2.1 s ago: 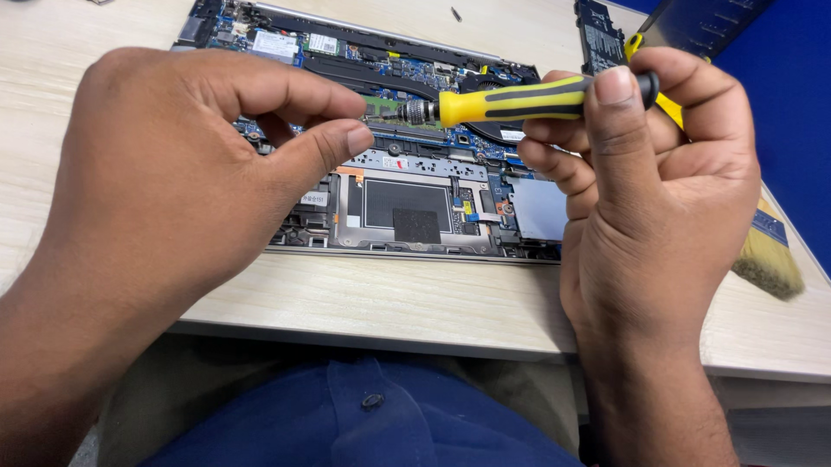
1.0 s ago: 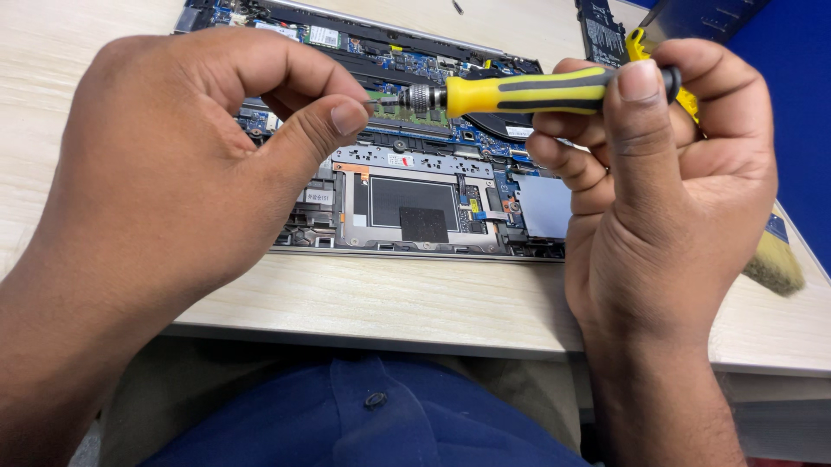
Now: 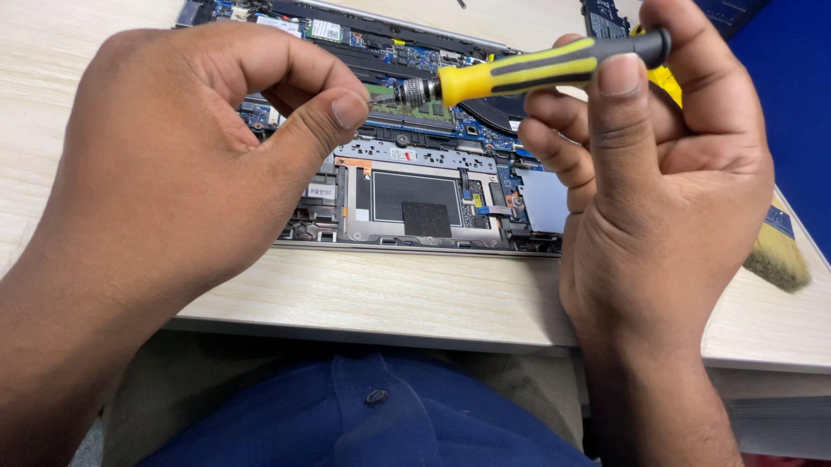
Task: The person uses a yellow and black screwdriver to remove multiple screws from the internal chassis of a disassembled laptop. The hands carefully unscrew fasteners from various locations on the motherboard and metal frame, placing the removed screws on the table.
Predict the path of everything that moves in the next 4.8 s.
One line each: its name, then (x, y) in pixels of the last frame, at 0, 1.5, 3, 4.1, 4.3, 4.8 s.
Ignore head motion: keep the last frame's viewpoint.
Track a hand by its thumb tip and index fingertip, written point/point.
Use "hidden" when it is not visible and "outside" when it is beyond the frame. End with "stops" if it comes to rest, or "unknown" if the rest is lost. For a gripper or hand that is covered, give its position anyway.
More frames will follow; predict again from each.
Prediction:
yellow and black screwdriver: (517, 74) (485, 50) (349, 62) (347, 68) (346, 66) (339, 73)
small dark screw: (369, 104) (392, 140) (325, 181) (317, 178) stops
left hand: (357, 105)/(340, 107) (314, 149)/(292, 132) (313, 209)/(282, 192) (312, 208)/(283, 193) stops
right hand: (619, 71)/(656, 21) (513, 43)/outside (372, 26)/outside outside outside outside

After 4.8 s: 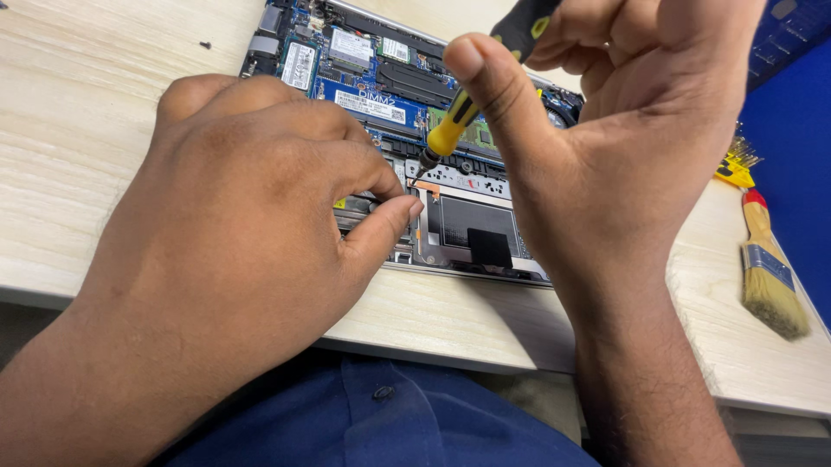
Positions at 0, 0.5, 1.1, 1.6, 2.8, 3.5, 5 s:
yellow and black screwdriver: (470, 96) (468, 95) (480, 99) (491, 75) (117, 34) (165, 41) (557, 141)
small dark screw: hidden hidden hidden outside outside (44, 40) (481, 119)
left hand: (407, 215)/(375, 196) (405, 214)/(369, 205) (394, 210)/(361, 201) (401, 223)/(376, 201) (371, 291)/(338, 276) (380, 279)/(349, 259) (396, 120)/(381, 92)
right hand: outside (484, 76)/(571, 16) (461, 60)/(545, 1) (480, 50)/(546, 9) (170, 31)/(227, 16) (224, 49)/(277, 33) (627, 151)/(652, 147)

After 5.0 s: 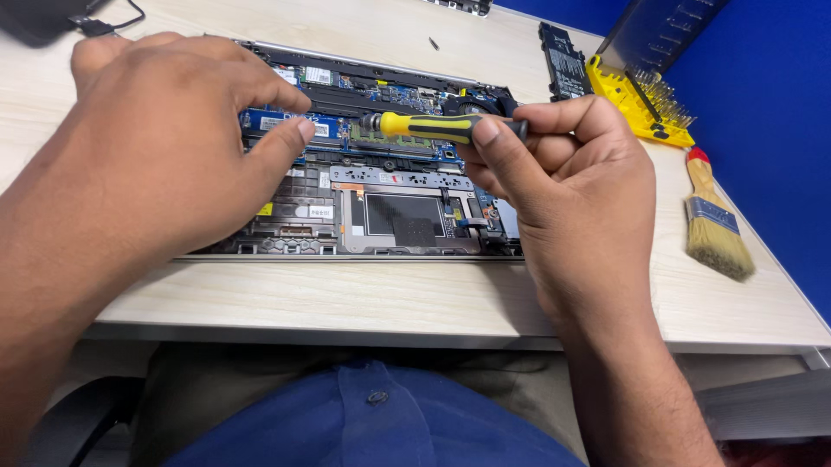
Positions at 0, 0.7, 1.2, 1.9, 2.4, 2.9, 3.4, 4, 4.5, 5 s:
yellow and black screwdriver: (431, 127) (403, 139) (403, 139) (395, 136) (407, 132) (427, 133) (426, 135) (440, 123) (461, 104) (464, 103)
small dark screw: (340, 118) (320, 134) (317, 134) (310, 132) (319, 125) (320, 132) (320, 137) (321, 116) (331, 90) (333, 91)
left hand: (289, 135)/(276, 112) (311, 170)/(288, 130) (299, 158)/(279, 130) (302, 167)/(277, 125) (298, 151)/(280, 119) (302, 152)/(294, 123) (306, 155)/(287, 137) (306, 121)/(294, 114) (301, 93)/(338, 109) (312, 99)/(341, 109)
right hand: (491, 124)/(520, 117) (457, 135)/(483, 127) (460, 135)/(487, 128) (450, 134)/(478, 125) (467, 131)/(495, 125) (508, 125)/(525, 118) (508, 125)/(522, 116) (537, 114)/(542, 110) (579, 100)/(572, 95) (579, 96)/(584, 88)

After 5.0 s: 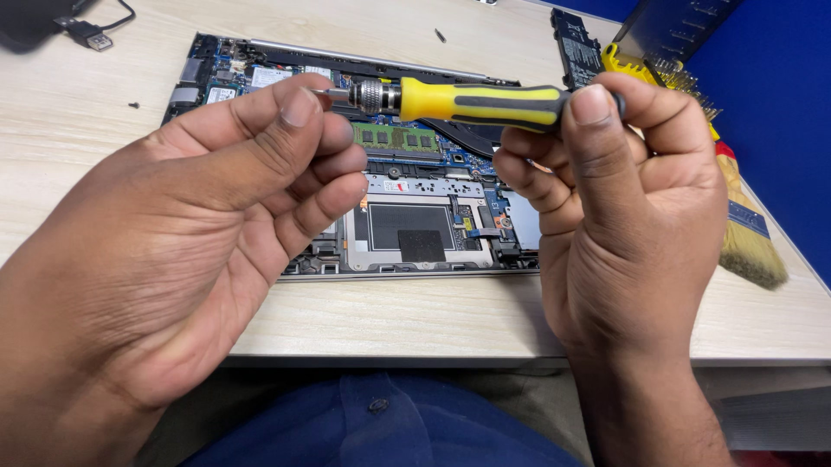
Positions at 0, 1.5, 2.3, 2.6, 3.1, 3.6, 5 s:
yellow and black screwdriver: (467, 104) (510, 74) (549, 94) (543, 96) (540, 102) (532, 99) (519, 106)
small dark screw: (318, 92) (365, 118) (477, 186) (472, 185) (474, 189) (470, 192) (464, 198)
left hand: (294, 102)/(330, 111) (345, 146)/(388, 141) (360, 236)/(353, 191) (359, 239)/(351, 195) (362, 240)/(356, 199) (361, 241)/(352, 203) (360, 252)/(344, 216)
right hand: (600, 97)/(604, 86) (580, 74)/(642, 15) (558, 117)/(628, 33) (551, 115)/(615, 37) (552, 114)/(613, 42) (550, 106)/(595, 40) (521, 72)/(590, 31)

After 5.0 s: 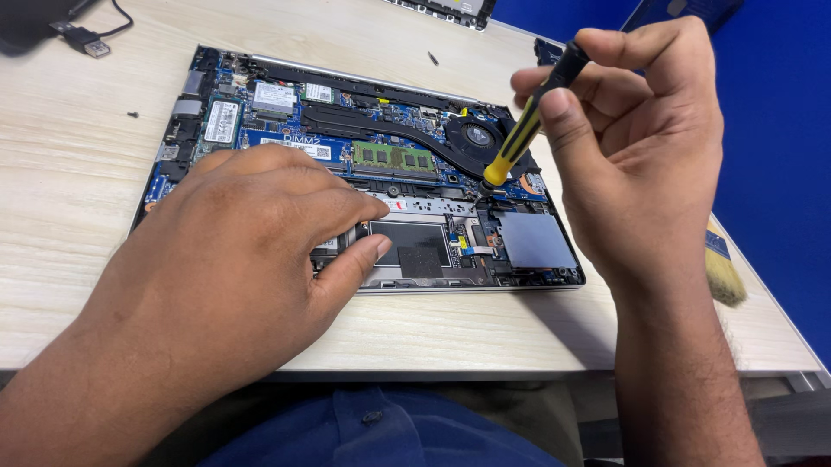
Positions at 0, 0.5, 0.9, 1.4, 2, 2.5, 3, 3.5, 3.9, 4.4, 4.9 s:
yellow and black screwdriver: (528, 123) (528, 125) (531, 130) (530, 122) (530, 123) (529, 128) (533, 125) (526, 122) (529, 119) (526, 114) outside
left hand: (374, 256)/(356, 221) (378, 253)/(363, 222) (380, 254)/(367, 221) (383, 249)/(370, 215) (356, 213)/(347, 192) (276, 203)/(268, 176) (281, 210)/(271, 187) (285, 215)/(270, 198) (284, 220)/(272, 202) (271, 237)/(255, 209) (146, 280)/(134, 262)
right hand: (531, 92)/(595, 60) (515, 105)/(606, 64) (544, 85)/(606, 74) (551, 94)/(573, 26) (554, 93)/(571, 29) (534, 103)/(573, 62) (544, 101)/(586, 72) (536, 99)/(571, 29) (533, 99)/(575, 33) (535, 100)/(575, 30) (84, 83)/(177, 68)

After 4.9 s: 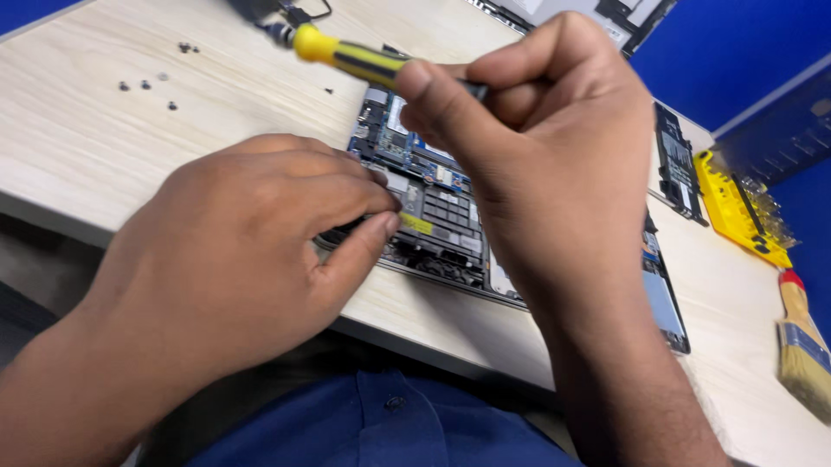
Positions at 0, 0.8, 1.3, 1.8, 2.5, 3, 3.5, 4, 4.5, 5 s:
yellow and black screwdriver: (367, 61) (238, 80) (242, 80) (440, 107) (616, 174) (605, 176) (601, 180) (599, 181) (595, 183) (634, 155)
wide flat-head silver screw: (164, 77) (164, 77) (174, 73) (324, 72) (460, 119) (446, 130) (441, 137) (444, 139) (445, 145) (457, 133)
left hand: (384, 228)/(371, 211) (365, 253)/(334, 268) (362, 246)/(338, 261) (370, 167)/(374, 155) (496, 135)/(492, 124) (498, 141)/(495, 128) (497, 147)/(489, 138) (499, 149)/(491, 141) (495, 155)/(489, 145) (509, 146)/(498, 139)
right hand: (431, 69)/(494, 74) (288, 84)/(343, 79) (289, 85)/(351, 83) (517, 118)/(561, 125) (711, 186)/(711, 191) (705, 184)/(702, 187) (703, 186)/(700, 189) (703, 188)/(696, 193) (703, 176)/(690, 195) (745, 128)/(699, 121)

